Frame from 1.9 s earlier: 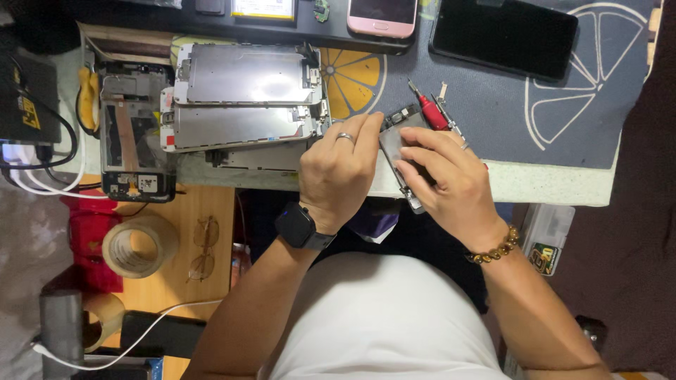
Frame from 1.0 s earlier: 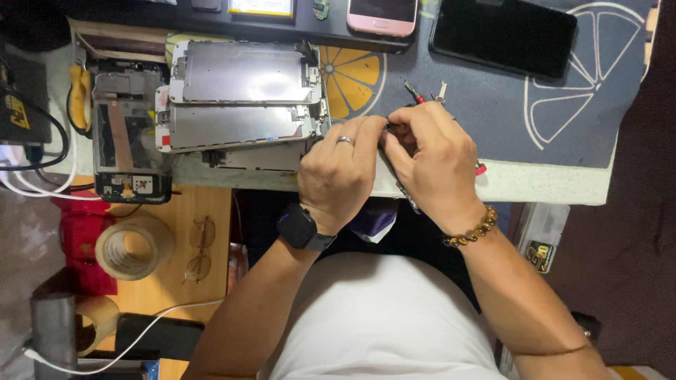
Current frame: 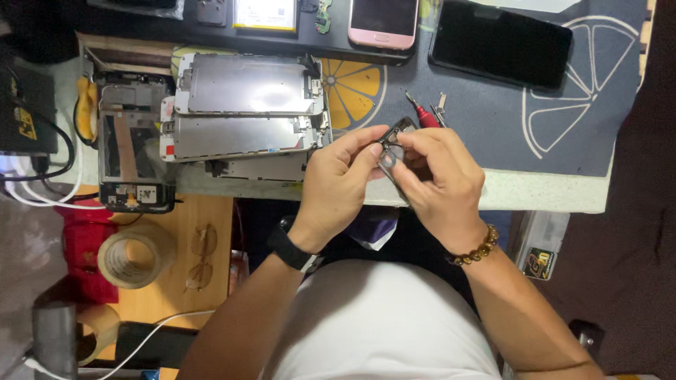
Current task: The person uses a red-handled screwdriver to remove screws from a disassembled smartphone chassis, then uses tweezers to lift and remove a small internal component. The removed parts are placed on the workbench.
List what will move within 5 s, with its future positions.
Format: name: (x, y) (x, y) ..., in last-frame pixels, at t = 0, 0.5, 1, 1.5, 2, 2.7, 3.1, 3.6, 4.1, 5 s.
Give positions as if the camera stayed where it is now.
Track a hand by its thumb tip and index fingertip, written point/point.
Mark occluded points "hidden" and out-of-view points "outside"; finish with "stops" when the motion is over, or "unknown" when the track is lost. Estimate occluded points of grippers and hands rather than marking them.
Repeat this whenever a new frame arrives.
phone screen assembly with metal backplate: (413, 166) (414, 166) (412, 165) (413, 164) (412, 167) (421, 173) (422, 173) (418, 181) (412, 185) (409, 187)
small rectangular phone component: hidden hidden hidden hidden (413, 126) (356, 50) (350, 28) stops
right hand: (394, 157)/(404, 138) (397, 151)/(404, 143) (398, 153)/(404, 142) (432, 139)/(438, 120) (415, 135)/(425, 123) (372, 63)/(374, 51) (366, 38)/(369, 25) (439, 120)/(438, 106) (409, 165)/(418, 152) (407, 177)/(403, 160)

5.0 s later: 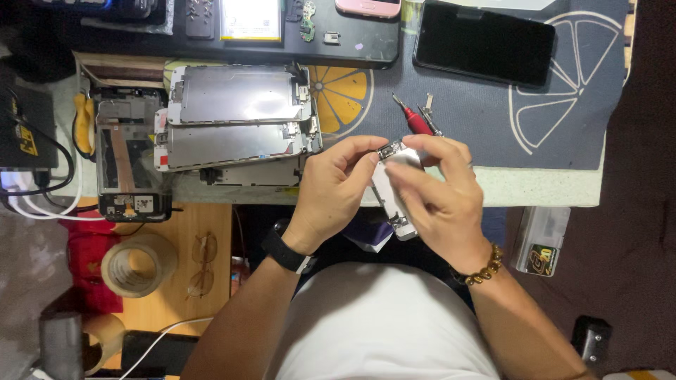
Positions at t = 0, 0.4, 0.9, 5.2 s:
left hand: (375, 156)/(383, 146) (380, 159)/(377, 126) (380, 159)/(379, 132) (388, 161)/(386, 154)
right hand: (397, 180)/(392, 163) (401, 163)/(388, 148) (397, 161)/(404, 150) (525, 19)/(521, 2)

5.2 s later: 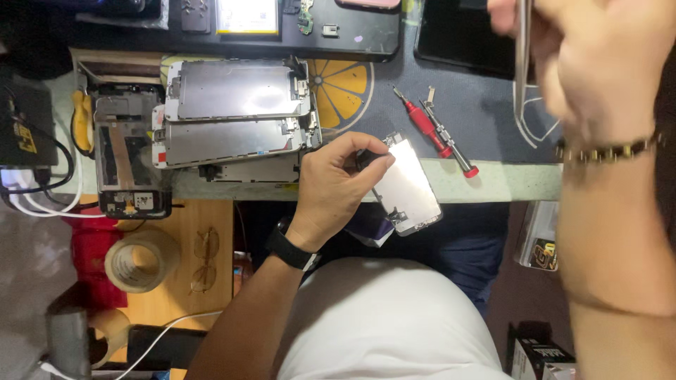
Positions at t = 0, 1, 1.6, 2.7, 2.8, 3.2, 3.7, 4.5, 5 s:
phone screen assembly with metal backplate: (404, 185) (403, 194) (401, 194) (397, 189) (397, 190) (397, 189) (395, 185) (391, 170) (389, 171)
metal tweezers: (522, 69) (474, 163) (468, 167) (464, 125) (463, 122) (458, 109) (460, 108) (469, 94) (463, 93)
left hand: (386, 160)/(383, 153) (383, 165)/(382, 159) (384, 166)/(380, 164) (387, 171)/(386, 166) (387, 171)/(386, 166) (387, 170)/(386, 167) (387, 157)/(379, 137) (381, 142)/(389, 123) (378, 141)/(385, 133)
right hand: (525, 10)/outside (424, 162)/(439, 150) (421, 162)/(434, 152) (422, 137)/(429, 136) (420, 136)/(426, 133) (419, 130)/(422, 130) (416, 123)/(419, 124) (428, 101)/(430, 107) (428, 99)/(428, 105)

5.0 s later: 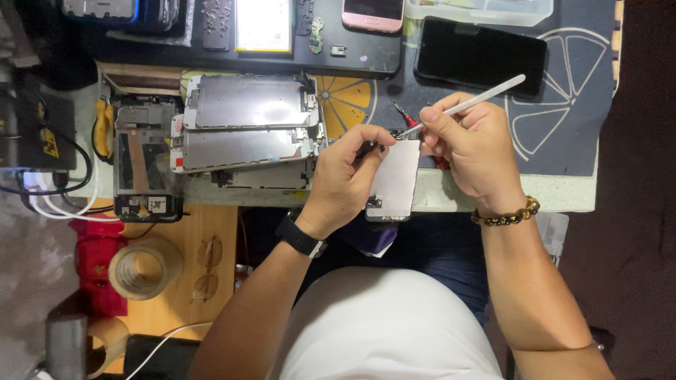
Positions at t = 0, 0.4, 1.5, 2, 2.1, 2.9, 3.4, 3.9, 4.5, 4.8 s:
metal tweezers: (462, 107) (461, 106) (430, 188) (440, 171) (464, 169) (475, 146) (473, 119) (474, 122) (466, 115) (470, 113)
left hand: (383, 149)/(389, 142) (385, 150)/(396, 129) (381, 151)/(385, 123) (387, 147)/(388, 126) (387, 146)/(389, 126) (387, 148)/(394, 127) stops
right hand: (429, 112)/(429, 118) (431, 110)/(430, 116) (395, 165)/(411, 157) (416, 158)/(431, 151) (425, 155)/(436, 147) (431, 144)/(433, 134) (431, 128)/(432, 128) (431, 132)/(431, 129) (433, 120)/(434, 126) (432, 120)/(432, 125)

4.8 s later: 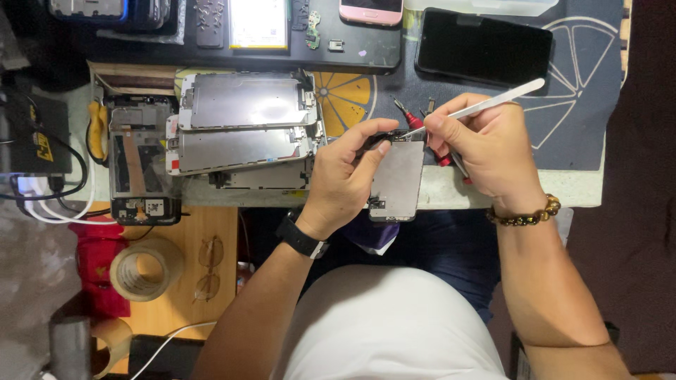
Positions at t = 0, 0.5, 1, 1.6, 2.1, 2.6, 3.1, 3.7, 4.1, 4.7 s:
metal tweezers: (472, 110) (480, 107) (478, 102) (480, 101) (478, 102) (474, 105) (475, 105) (467, 93) (475, 99) (465, 95)

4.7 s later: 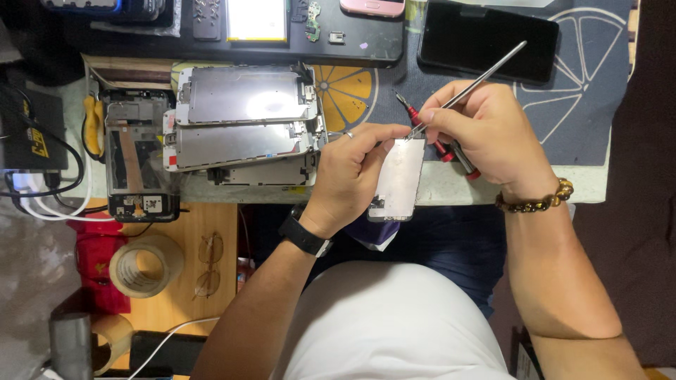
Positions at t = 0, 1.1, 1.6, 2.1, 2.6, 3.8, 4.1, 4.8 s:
metal tweezers: (467, 90) (480, 103) (483, 107) (479, 108) (480, 105) (489, 109) (496, 115) (480, 114)
right hand: (425, 113)/(423, 117) (432, 115)/(430, 117) (435, 117)/(431, 117) (436, 115)/(429, 120) (437, 114)/(433, 119) (447, 121)/(454, 112) (451, 121)/(470, 110) (436, 120)/(450, 115)

